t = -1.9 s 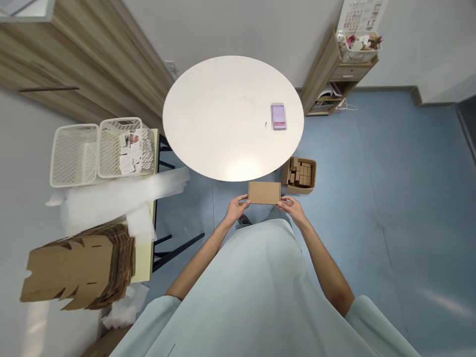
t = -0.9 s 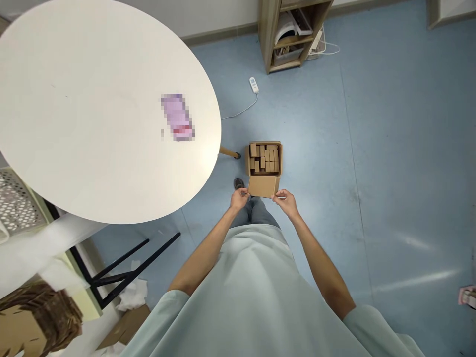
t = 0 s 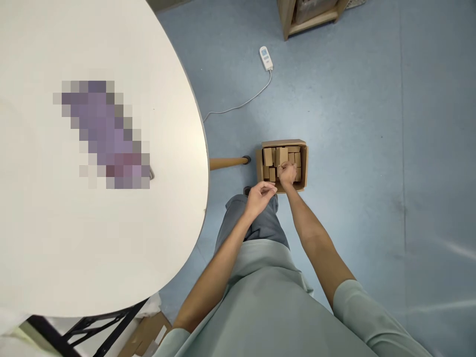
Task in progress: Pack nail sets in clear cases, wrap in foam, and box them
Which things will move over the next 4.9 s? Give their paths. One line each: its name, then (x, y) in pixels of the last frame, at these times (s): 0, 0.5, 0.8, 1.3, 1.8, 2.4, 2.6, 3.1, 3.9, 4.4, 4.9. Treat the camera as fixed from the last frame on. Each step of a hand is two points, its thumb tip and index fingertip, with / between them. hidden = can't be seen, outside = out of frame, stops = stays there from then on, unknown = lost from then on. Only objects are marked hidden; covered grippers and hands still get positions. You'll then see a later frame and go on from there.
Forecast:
small brown cardboard box: (282, 174) (273, 177) (273, 177) (273, 177) hidden hidden hidden hidden hidden hidden hidden
left hand: (277, 189)/(274, 191) (269, 197)/(267, 198) (276, 234)/(272, 235) outside unknown
right hand: (280, 166)/(281, 167) (273, 174)/(273, 175) (282, 201)/(283, 203) (318, 280)/(315, 261) outside unknown

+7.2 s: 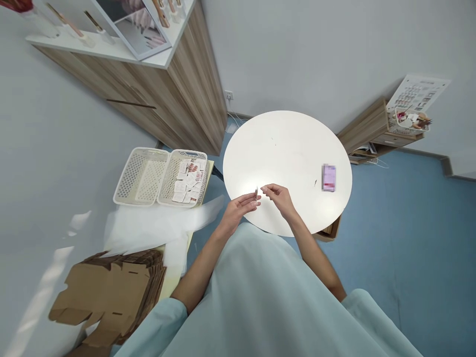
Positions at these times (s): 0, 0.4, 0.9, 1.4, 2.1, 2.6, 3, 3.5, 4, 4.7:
card of press-on nails: (256, 194) (257, 194) (260, 195) (260, 192) (259, 193) (263, 196) (255, 193) (255, 194) (246, 199) hidden
left hand: (258, 202)/(258, 194) (255, 199)/(249, 192) (250, 194)/(258, 195) (258, 199)/(259, 191) (253, 197)/(250, 196) (261, 207)/(264, 195) (259, 202)/(250, 188) (249, 199)/(248, 195) (239, 204)/(240, 201) (182, 203)/(185, 200)
right hand: (262, 187)/(262, 191) (264, 189)/(264, 196) (269, 188)/(268, 197) (268, 188)/(267, 192) (267, 189)/(267, 194) (266, 190)/(263, 193) (261, 199)/(261, 201) (262, 197)/(261, 200) (254, 203)/(253, 208) (219, 194)/(222, 195)

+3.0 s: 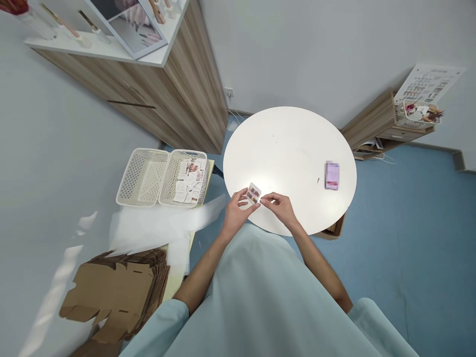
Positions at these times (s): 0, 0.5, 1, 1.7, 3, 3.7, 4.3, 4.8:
card of press-on nails: (254, 194) (254, 195) (247, 199) hidden (203, 197) hidden hidden hidden
clear plastic case: hidden hidden hidden hidden hidden (182, 196) (242, 195) (254, 203)
left hand: (259, 203)/(249, 189) (249, 200)/(248, 195) (240, 203)/(241, 201) (182, 204)/(185, 200) (141, 161)/(147, 161) (174, 191)/(183, 188) (241, 209)/(233, 183) (255, 211)/(250, 192)
right hand: (261, 200)/(261, 201) (262, 197)/(262, 201) (255, 203)/(255, 207) (219, 194)/(223, 195) (177, 201)/(183, 200) (187, 195)/(195, 193) (251, 199)/(251, 206) (260, 213)/(261, 201)

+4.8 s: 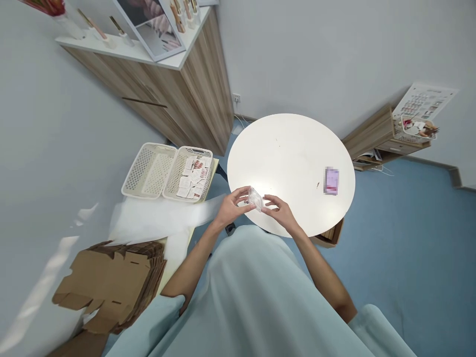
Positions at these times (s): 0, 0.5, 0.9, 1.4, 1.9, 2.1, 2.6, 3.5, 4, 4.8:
card of press-on nails: hidden hidden hidden hidden (249, 200) (250, 200) (254, 187) (250, 202) (251, 199) (252, 196)
clear plastic case: (256, 198) (254, 206) (261, 197) (248, 197) (219, 199) (221, 198) (240, 194) (251, 194) stops
left hand: (256, 206)/(252, 188) (253, 213)/(252, 194) (249, 211)/(252, 193) (241, 198)/(242, 186) (213, 200)/(211, 195) (215, 199)/(215, 195) (233, 195)/(235, 190) (244, 193)/(244, 187) stops
right hand: (261, 208)/(262, 198) (256, 217)/(254, 200) (272, 191)/(267, 194) (254, 186)/(253, 193) (251, 203)/(253, 196) (251, 203)/(253, 197) (258, 187)/(263, 185) (260, 187)/(262, 184) (262, 187)/(258, 185) (257, 197)/(257, 204)

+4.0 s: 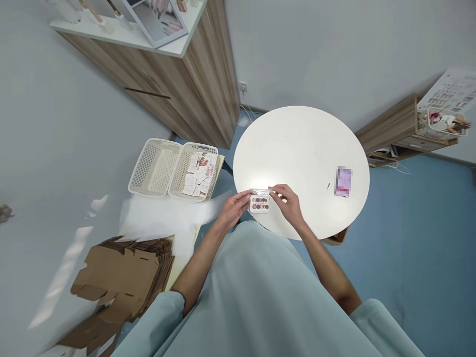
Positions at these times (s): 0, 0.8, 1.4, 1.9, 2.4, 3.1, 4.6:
card of press-on nails: (260, 203) (260, 199) (251, 194) stops
clear plastic case: (260, 201) (260, 199) (251, 194) stops
white foam sheet: hidden hidden hidden hidden (159, 222) (159, 222) (237, 169)
left hand: (251, 195)/(254, 191) (254, 196)/(251, 188) (248, 195)/(245, 195) (231, 203)/(231, 203) (164, 228)/(159, 224) (160, 232)/(169, 229) (224, 196)/(229, 193)
right hand: (272, 193)/(267, 190) (266, 203)/(265, 208) (254, 198)/(254, 202) (247, 198)/(251, 201) (193, 216)/(199, 216) (176, 225)/(180, 227) (245, 198)/(251, 197)

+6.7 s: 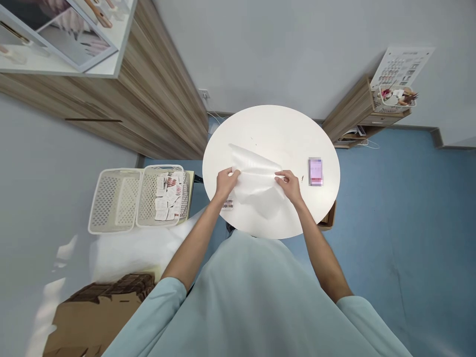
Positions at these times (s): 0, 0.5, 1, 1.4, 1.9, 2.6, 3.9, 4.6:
card of press-on nails: (228, 204) (228, 204) (228, 204) (228, 204) (229, 204) (259, 210) hidden hidden
clear plastic case: (228, 204) (228, 204) (228, 204) (228, 204) (229, 204) (259, 210) hidden hidden
white foam sheet: (257, 178) (261, 190) (260, 190) (261, 187) (264, 188) (266, 187) (254, 174) (256, 177)
left hand: (241, 174)/(237, 180) (251, 193)/(246, 198) (249, 192)/(246, 193) (245, 201)/(242, 196) (225, 212)/(228, 198) (255, 218)/(259, 204) (250, 209)/(250, 210) (253, 210)/(255, 202)
right hand: (276, 178)/(275, 175) (274, 178)/(274, 176) (270, 187)/(276, 187) (276, 198)/(280, 196) (281, 197)/(285, 195) (284, 211)/(285, 213) (255, 216)/(255, 218) (261, 210)/(263, 213)

